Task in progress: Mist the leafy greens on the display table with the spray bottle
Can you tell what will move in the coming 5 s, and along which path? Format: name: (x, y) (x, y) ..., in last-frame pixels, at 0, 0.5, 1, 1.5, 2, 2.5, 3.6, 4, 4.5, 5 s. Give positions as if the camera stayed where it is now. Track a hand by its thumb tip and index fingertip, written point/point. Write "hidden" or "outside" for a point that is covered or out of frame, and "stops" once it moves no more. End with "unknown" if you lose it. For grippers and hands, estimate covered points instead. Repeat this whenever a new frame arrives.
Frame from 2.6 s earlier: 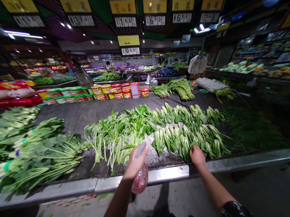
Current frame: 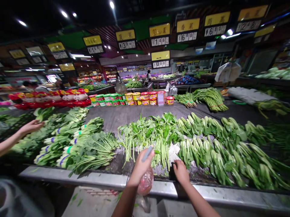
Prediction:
pink spray bottle with grey trigger head: (145, 178) (138, 177) (126, 174) (110, 183) (112, 180) (118, 173) (123, 174) (116, 184) (109, 190) (109, 197)
left hand: (154, 152)/(153, 148) (147, 149)/(148, 146) (134, 152)/(138, 148) (123, 156)/(128, 151) (124, 157)/(129, 152) (128, 147)/(132, 144) (133, 152)/(138, 149) (130, 157)/(134, 157) (124, 165)/(129, 161) (126, 170)/(130, 172)
right hand: (176, 164)/(174, 162) (173, 164)/(174, 168) (176, 164)/(176, 169) (176, 166)/(176, 169) (175, 165)/(176, 169) (174, 166)/(174, 169) (176, 164)/(178, 163) (176, 165)/(178, 163) (176, 166)/(178, 166) (176, 166)/(179, 166)

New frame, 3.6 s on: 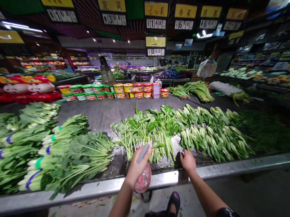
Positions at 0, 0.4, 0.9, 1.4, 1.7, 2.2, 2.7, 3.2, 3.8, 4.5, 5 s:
pink spray bottle with grey trigger head: (144, 177) (137, 191) (130, 201) (131, 210) (132, 197) (130, 194) (125, 182) (119, 186) (108, 196) (101, 206) (98, 216)
left hand: (151, 150)/(152, 145) (147, 156)/(148, 155) (142, 166)/(144, 160) (145, 172)/(147, 173) (138, 165)/(140, 161) (135, 159)/(135, 153) (130, 150)/(131, 146) (123, 152)/(126, 151) (112, 158)/(113, 153) (105, 166)/(108, 168) (104, 176)/(106, 169)

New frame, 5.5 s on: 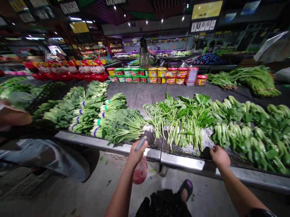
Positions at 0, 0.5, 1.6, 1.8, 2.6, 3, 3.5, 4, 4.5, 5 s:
pink spray bottle with grey trigger head: (140, 168) (140, 167) (148, 170) (149, 170) (160, 160) (164, 157) (168, 157) (167, 159) (165, 163) (165, 162)
left hand: (147, 142)/(149, 145) (149, 143)/(149, 147) (160, 145)/(161, 146) (161, 146)/(162, 148) (171, 138)/(171, 134) (176, 136)/(175, 133) (180, 136)/(180, 136) (179, 141)/(179, 138) (176, 143)/(176, 145) (178, 144)/(178, 144)

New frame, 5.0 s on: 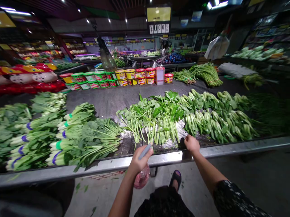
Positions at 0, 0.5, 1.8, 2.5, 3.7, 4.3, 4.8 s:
pink spray bottle with grey trigger head: (142, 173) (147, 169) (152, 145) (157, 144) (186, 146) (198, 142) (203, 143)
left hand: (153, 150)/(154, 149) (156, 143)/(157, 140) (160, 124)/(160, 123) (163, 122)/(163, 124) (189, 122)/(184, 121) (198, 119)/(190, 116) (201, 119)/(197, 122)
right hand: (186, 139)/(186, 140) (186, 139)/(186, 139) (185, 138)/(185, 139) (185, 138)/(184, 139) (206, 131)/(204, 128) (212, 128)/(209, 128) (215, 129)/(212, 129)

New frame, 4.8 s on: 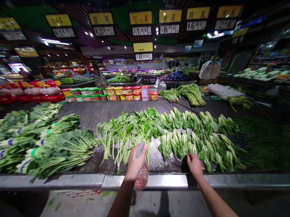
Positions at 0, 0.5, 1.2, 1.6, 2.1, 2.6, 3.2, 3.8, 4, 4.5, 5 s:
pink spray bottle with grey trigger head: (141, 174) (150, 172) (158, 165) (161, 164) (162, 165) (166, 170) (173, 165) (169, 169) (167, 171) (163, 185) (155, 184)
left hand: (147, 146)/(148, 148) (154, 144)/(153, 141) (165, 138)/(165, 142) (169, 138)/(168, 146) (169, 142)/(169, 142) (176, 143)/(175, 151) (184, 141)/(182, 147) (180, 146)/(180, 149) (177, 147)/(177, 150) (175, 156)/(174, 164) (164, 156)/(165, 159)

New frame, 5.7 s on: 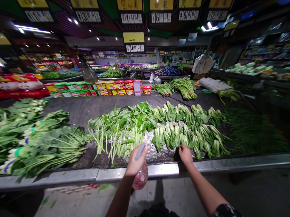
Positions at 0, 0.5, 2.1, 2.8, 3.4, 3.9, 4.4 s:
pink spray bottle with grey trigger head: (140, 174) (134, 174) (137, 160) (144, 162) (154, 157) (154, 161) (142, 173)
left hand: (147, 148)/(149, 147) (138, 144)/(139, 144) (141, 133)/(140, 132) (152, 135)/(152, 141) (162, 132)/(161, 137) (161, 138)/(162, 140) (151, 146)/(152, 145)

